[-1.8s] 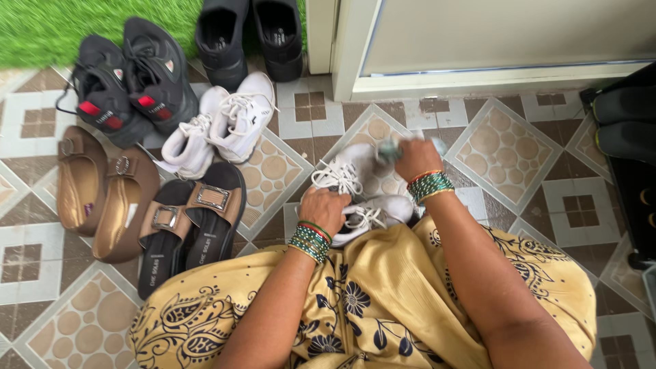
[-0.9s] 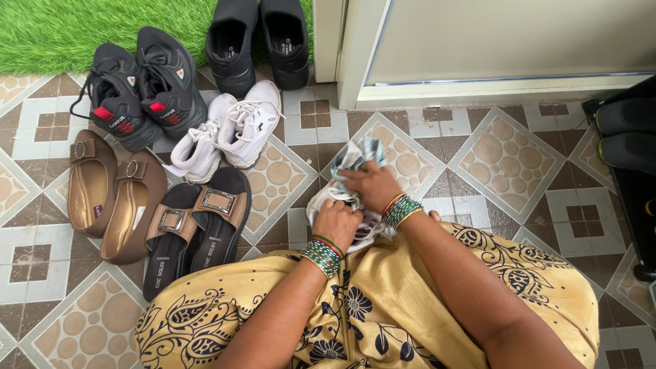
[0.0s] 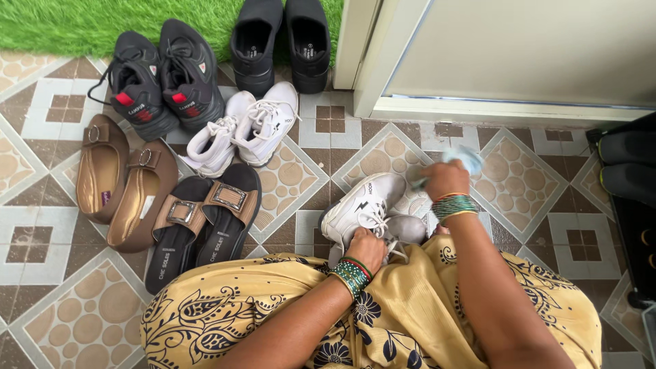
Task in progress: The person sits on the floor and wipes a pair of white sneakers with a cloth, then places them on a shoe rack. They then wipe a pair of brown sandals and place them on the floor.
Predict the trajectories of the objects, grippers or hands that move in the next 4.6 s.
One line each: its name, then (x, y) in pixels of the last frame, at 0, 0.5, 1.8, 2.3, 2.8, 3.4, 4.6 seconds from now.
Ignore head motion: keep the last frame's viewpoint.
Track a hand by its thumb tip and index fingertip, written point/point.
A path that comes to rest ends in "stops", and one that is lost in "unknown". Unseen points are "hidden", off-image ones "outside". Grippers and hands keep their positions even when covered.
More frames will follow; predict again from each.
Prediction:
light blue cloth: (456, 162) (352, 175) (403, 161) (383, 185) (404, 156) (353, 173) (375, 204)
white lace-up sneaker: (361, 205) (345, 213) (360, 205) (350, 192) (347, 177) (353, 213) (353, 176)
left hand: (378, 250)/(368, 253) (377, 244)/(369, 248) (375, 243)/(370, 249) (358, 222)/(364, 218) (372, 201)/(355, 184) (347, 176)/(341, 158) (361, 220)/(346, 204)
right hand: (426, 173)/(413, 170) (370, 193)/(360, 190) (409, 181)/(402, 177) (378, 203)/(380, 198) (417, 164)/(414, 162) (379, 175)/(381, 156) (373, 206)/(372, 192)

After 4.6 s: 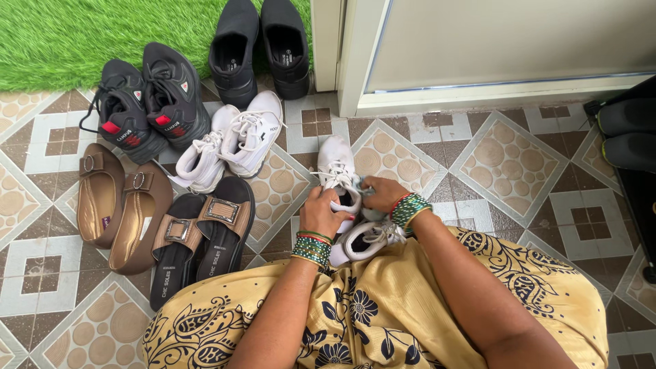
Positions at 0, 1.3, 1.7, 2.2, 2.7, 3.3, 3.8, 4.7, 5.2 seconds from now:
light blue cloth: (367, 199) hidden (368, 211) (368, 210) (359, 188) (360, 176) (348, 175) (321, 172) (345, 217)
left hand: (351, 218)/(335, 203) (349, 203)/(339, 195) (343, 193)/(342, 178) (338, 195)/(341, 177) (334, 212)/(341, 177) (342, 212)/(342, 177) (337, 211)/(340, 176) (323, 168)/(307, 152) (334, 200)/(330, 192)
right hand: (365, 202)/(363, 188) (361, 220)/(366, 218) (385, 208)/(371, 198) (385, 214)/(372, 211) (363, 208)/(367, 202) (355, 201)/(360, 180) (361, 216)/(368, 214) (352, 190)/(343, 176) (355, 206)/(356, 195)

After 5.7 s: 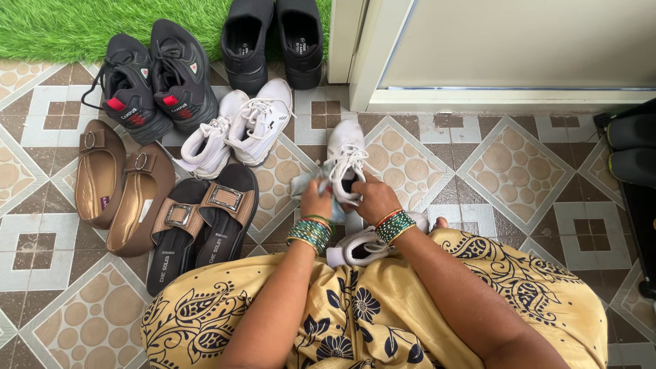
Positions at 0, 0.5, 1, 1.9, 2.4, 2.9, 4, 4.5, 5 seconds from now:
light blue cloth: (308, 184) (350, 213) (345, 209) (335, 207) (327, 185) (314, 187) (335, 223) (319, 157) (378, 151)
white lace-up sneaker: (346, 161) (343, 158) (346, 156) (352, 155) (346, 155) (343, 154) (332, 161) (342, 175) (328, 164)
left hand: (326, 188)/(319, 177) (344, 202)/(338, 202) (332, 194)/(325, 188) (328, 196)/(321, 187) (340, 200)/(330, 190) (320, 193)/(310, 183) (333, 205)/(328, 202) (325, 167)/(306, 144) (341, 178)/(334, 159)
right hand: (353, 203)/(355, 194) (360, 197)/(357, 186) (355, 195)/(346, 182) (350, 192)/(352, 184) (354, 191)/(352, 186) (354, 193)/(352, 186) (357, 199)/(351, 189) (373, 187)/(359, 185) (391, 142)/(393, 136)

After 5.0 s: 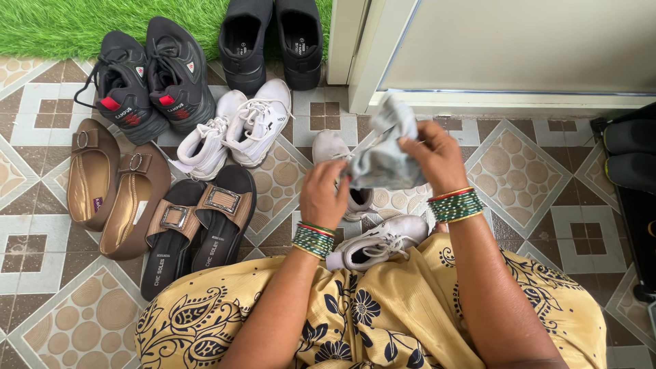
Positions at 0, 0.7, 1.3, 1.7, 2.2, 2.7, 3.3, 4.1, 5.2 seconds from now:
light blue cloth: (387, 152) (457, 115) (443, 125) (341, 174) (358, 180) (363, 187) (360, 186) (365, 184) (367, 182)
white lace-up sneaker: (336, 164) (350, 167) (350, 165) (342, 157) (344, 159) (351, 161) stops
left hand: (349, 178)/(342, 159) (348, 197)/(346, 197) (350, 193)/(348, 191) (350, 198)/(349, 193) (345, 195)/(346, 187) (345, 198)/(349, 192) (352, 193)/(350, 190) (355, 192)/(353, 182) (353, 195)/(355, 183)
right hand: (401, 143)/(403, 136) (493, 112)/(495, 107) (469, 114)/(476, 108) (357, 193)/(354, 181) (368, 207)/(362, 200) (366, 216)/(361, 202) (365, 217)/(356, 203) (355, 207)/(358, 184) (357, 213)/(356, 191)

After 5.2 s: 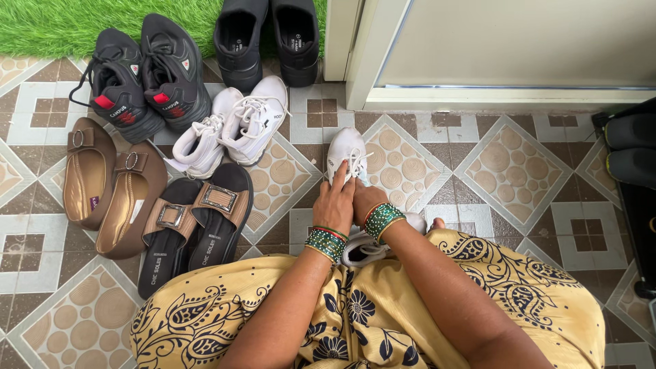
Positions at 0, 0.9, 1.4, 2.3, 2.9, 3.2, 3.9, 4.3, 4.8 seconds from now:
light blue cloth: (364, 179) (364, 183) (364, 187) (365, 197) (429, 141) (454, 179) (456, 170) (453, 168) (468, 147)
white lace-up sneaker: (347, 160) (352, 162) (353, 163) (355, 163) (302, 148) (305, 153) stops
white lace-up sneaker: (369, 247) (369, 247) (369, 247) (369, 247) (369, 247) (369, 247) (382, 195) (395, 186) (364, 209)
left hand: (349, 193)/(351, 180) (347, 197)/(351, 183) (347, 195)/(351, 185) (348, 193)/(352, 188) (320, 171)/(313, 156) (368, 219)/(381, 197) (354, 200)/(347, 189) (387, 217)/(370, 212) (357, 236)/(347, 244)
right hand: (353, 210)/(353, 188) (354, 208)/(356, 194) (354, 228)/(350, 210) (367, 185)/(361, 191) (471, 115)/(458, 126) (484, 156)/(473, 161) (476, 149)/(465, 161) (470, 148)/(461, 160) (505, 131)/(491, 137)

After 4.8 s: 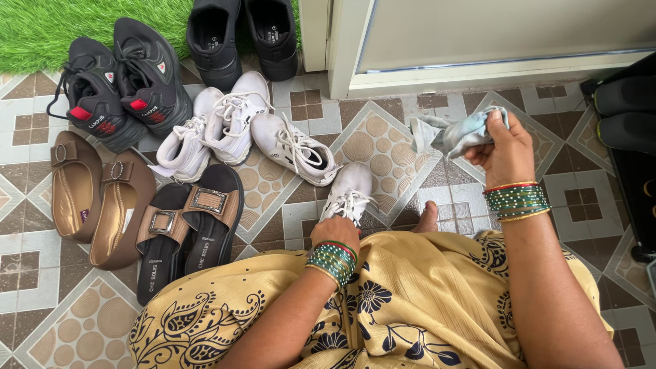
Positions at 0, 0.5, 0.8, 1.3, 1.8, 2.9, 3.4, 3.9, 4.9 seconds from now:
light blue cloth: (459, 132) (454, 135) (457, 134) (459, 138) (453, 140) (448, 145) (442, 149) (376, 191) (379, 198)
white lace-up sneaker: (346, 201) (377, 210) (379, 216) (396, 218) (416, 230) (398, 221) (391, 213) (347, 191) (344, 185)
left hand: (354, 229)/(345, 238) (355, 227)/(345, 222) (336, 222)/(334, 217) (326, 220)/(333, 213) (335, 212)/(340, 209) (327, 200)/(330, 193) (346, 197)/(347, 191) (359, 179)/(355, 192) (362, 187)/(363, 189)
right hand: (496, 113)/(482, 120) (486, 116)/(474, 121) (491, 117)/(476, 123) (493, 120)/(477, 127) (485, 122)/(468, 129) (478, 125)/(462, 133) (466, 131)/(454, 138) (381, 209)/(383, 194) (361, 235)/(364, 222)

